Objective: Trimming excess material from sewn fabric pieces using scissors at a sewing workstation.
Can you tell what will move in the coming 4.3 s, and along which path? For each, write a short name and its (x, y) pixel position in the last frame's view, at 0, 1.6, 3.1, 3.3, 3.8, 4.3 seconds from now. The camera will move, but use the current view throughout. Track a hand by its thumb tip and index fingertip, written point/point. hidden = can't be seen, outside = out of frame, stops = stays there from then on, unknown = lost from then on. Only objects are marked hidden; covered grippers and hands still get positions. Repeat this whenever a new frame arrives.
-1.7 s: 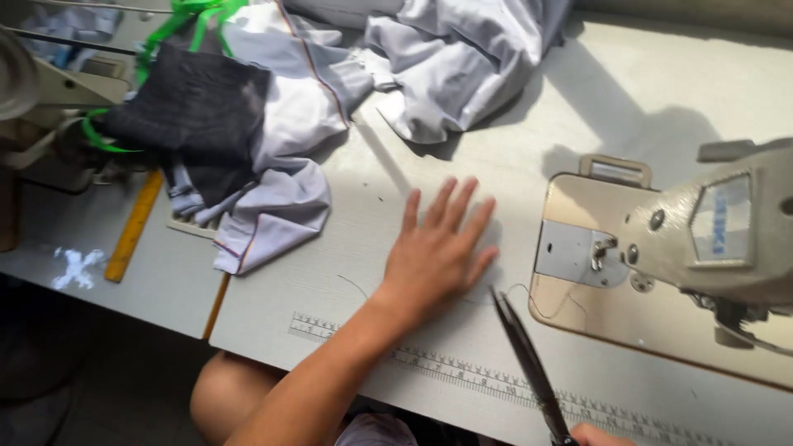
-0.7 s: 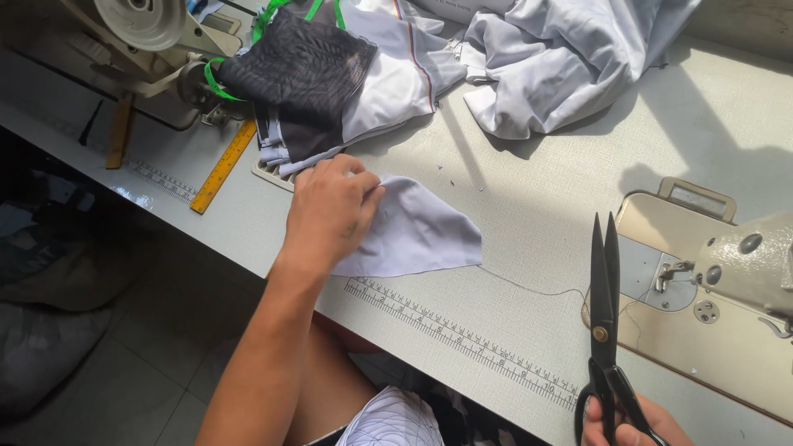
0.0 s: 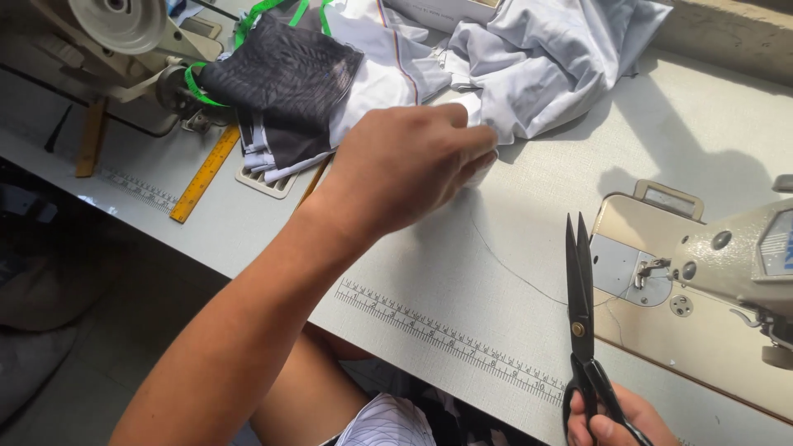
black tailor's scissors: (580, 330) outside outside (583, 431) (572, 414) (566, 412)
folded white fabric with black stripe: (476, 167) (450, 277) (443, 286) stops
left hand: (475, 157)/(460, 158) (483, 329)/(474, 261) (495, 322)/(499, 337) (497, 324)/(502, 336) (500, 328)/(500, 342) (503, 338)/(498, 351)
right hand: (596, 417)/(570, 409) outside outside outside outside outside

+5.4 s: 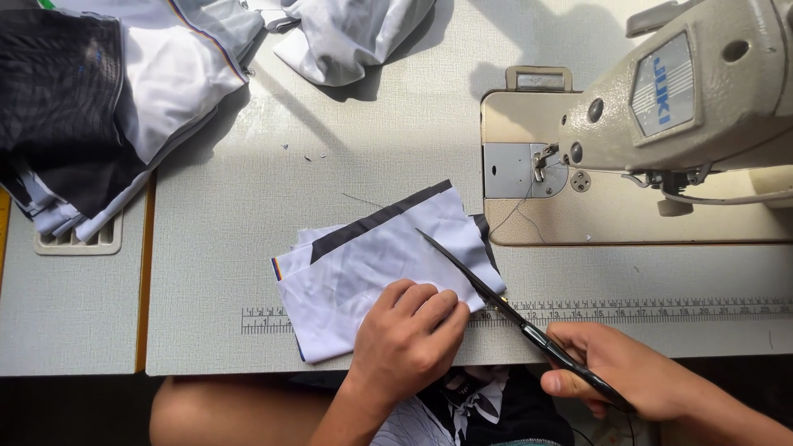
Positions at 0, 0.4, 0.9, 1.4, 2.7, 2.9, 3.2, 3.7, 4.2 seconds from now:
black tailor's scissors: (502, 305) (497, 300) (495, 298) (494, 294) (498, 273) (503, 276) (491, 270) (489, 276) (469, 270)
folded white fabric with black stripe: (378, 269) (377, 269) (380, 271) (383, 270) (369, 277) (371, 275) (334, 276) stops
left hand: (455, 304)/(455, 311) (455, 305)/(453, 316) (457, 312)/(452, 322) (459, 315)/(455, 324) (457, 316)/(441, 333) (463, 318)/(446, 331) (421, 316)/(408, 327) (414, 330)/(403, 339) (415, 331)/(400, 344)
right hand: (538, 383)/(569, 376) (538, 379)/(561, 369) (542, 374)/(555, 363) (526, 361)/(554, 354) (541, 335)/(554, 330) (537, 328)/(555, 324) (539, 333)/(559, 323) (537, 337)/(557, 330) (506, 330)/(533, 340)

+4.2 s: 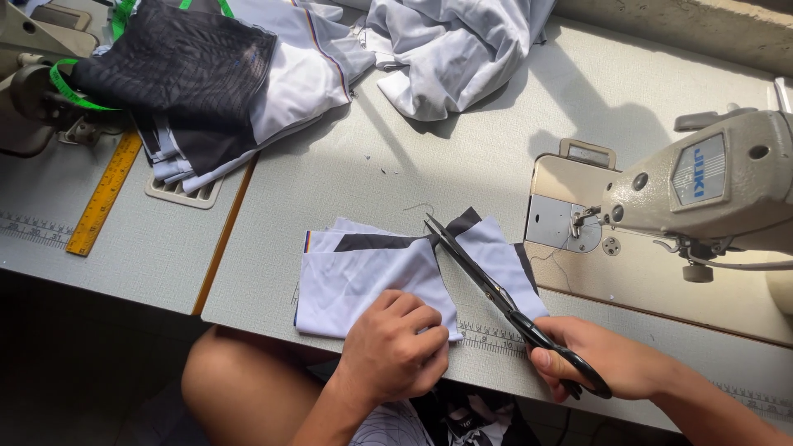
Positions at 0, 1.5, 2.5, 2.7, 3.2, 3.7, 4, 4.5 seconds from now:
black tailor's scissors: (499, 297) (597, 355) (599, 361) (599, 362) (561, 319) (572, 322) (551, 312) (551, 313)
folded white fabric with black stripe: (372, 279) (321, 260) stops
white and black fabric offcut: (484, 244) (501, 229) (505, 242) stops
white and black fabric offcut: (522, 294) (475, 270) (477, 272) stops
left hand: (444, 337)/(428, 345) (464, 292)/(463, 274) (467, 290)/(458, 269) (468, 291)/(459, 271) (470, 299)/(460, 272) stops
right hand: (526, 356)/(547, 376) (641, 436)/(633, 428) unknown

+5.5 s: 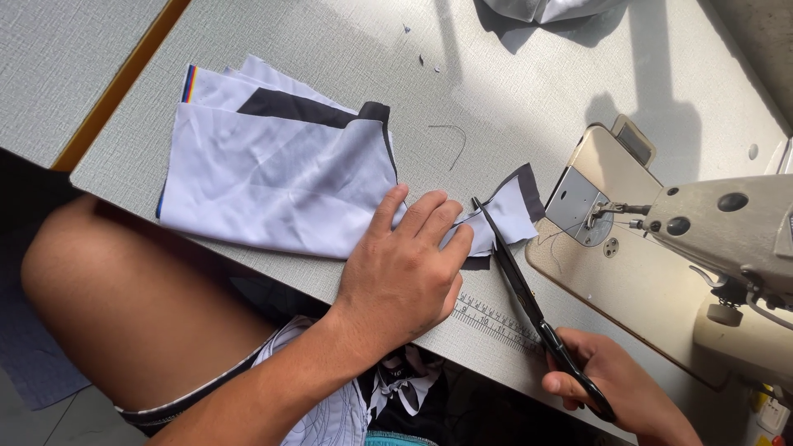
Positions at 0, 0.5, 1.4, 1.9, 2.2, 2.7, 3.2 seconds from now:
black tailor's scissors: (528, 304) (531, 297) (529, 289) (526, 279) (525, 273) (540, 264) (557, 287)
white and black fabric offcut: (514, 206) (518, 199) (515, 191) (507, 184) (508, 183) (539, 176) (550, 150)
white and black fabric offcut: (475, 242) (476, 239) (475, 236) (470, 236) (468, 237) (472, 231) (487, 204)
left hand: (451, 270)/(461, 235) (450, 267)/(462, 237) (447, 263)/(458, 233) (448, 258)/(469, 212) (449, 261)/(461, 206) (446, 256)/(457, 208) (453, 224)/(464, 209)
right hand: (538, 379)/(566, 378) (560, 387)/(563, 375) (559, 377)/(561, 364) (558, 373)/(561, 354) (535, 362)/(567, 349) (550, 339)/(566, 340) (573, 390)/(551, 363)

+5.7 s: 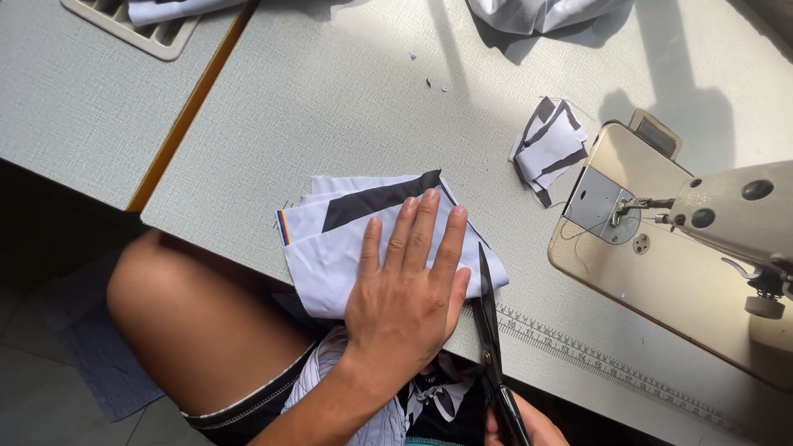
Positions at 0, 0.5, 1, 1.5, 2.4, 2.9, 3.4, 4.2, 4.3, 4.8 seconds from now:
black tailor's scissors: hidden (492, 358) (495, 351) (496, 349) (493, 346) (493, 336) (502, 339) (511, 323) (512, 322) (519, 314)
folded white fabric with black stripe: (378, 245) (378, 245) (384, 242) (390, 240) (391, 240) (394, 242) (400, 242) stops
left hand: (465, 269)/(463, 210) (465, 272)/(455, 211) (463, 293)/(458, 290) (464, 300)/(465, 300) (461, 300)/(462, 303) (467, 305)/(467, 306) (470, 307)/(462, 308) (467, 282)/(438, 195) stops

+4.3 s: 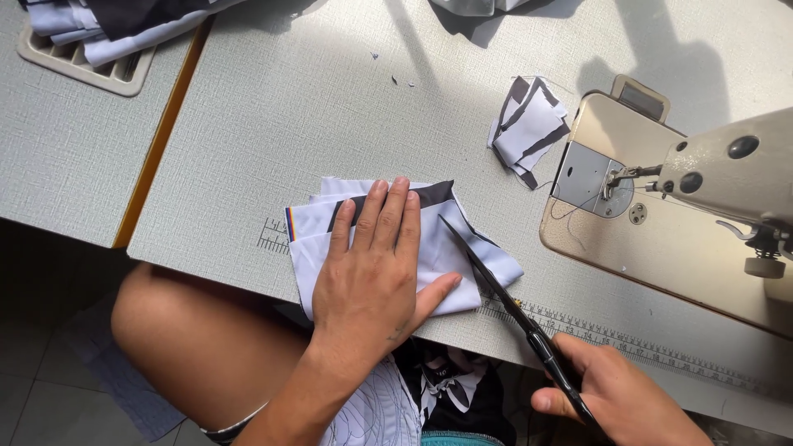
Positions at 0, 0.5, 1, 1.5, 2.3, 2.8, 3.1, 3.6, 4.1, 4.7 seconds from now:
black tailor's scissors: (514, 308) (519, 301) (514, 290) (522, 293) (506, 285) (507, 286) (498, 283) (494, 276) (494, 267) (487, 260)
left hand: (459, 277)/(416, 194) (462, 279)/(412, 190) (462, 276)/(408, 183) (463, 277)/(406, 191) (464, 281)/(401, 184) (461, 280)/(395, 180) (462, 281)/(398, 179) (454, 261)/(391, 179) stops
right hand: (526, 398)/(574, 387) (550, 395)/(566, 377) (534, 378)/(572, 360) (548, 376)/(579, 365) (541, 375)/(557, 355) (530, 365)/(558, 360) (533, 370)/(543, 358) (518, 355)/(547, 352) (525, 353)/(546, 343) (505, 347)/(554, 329)

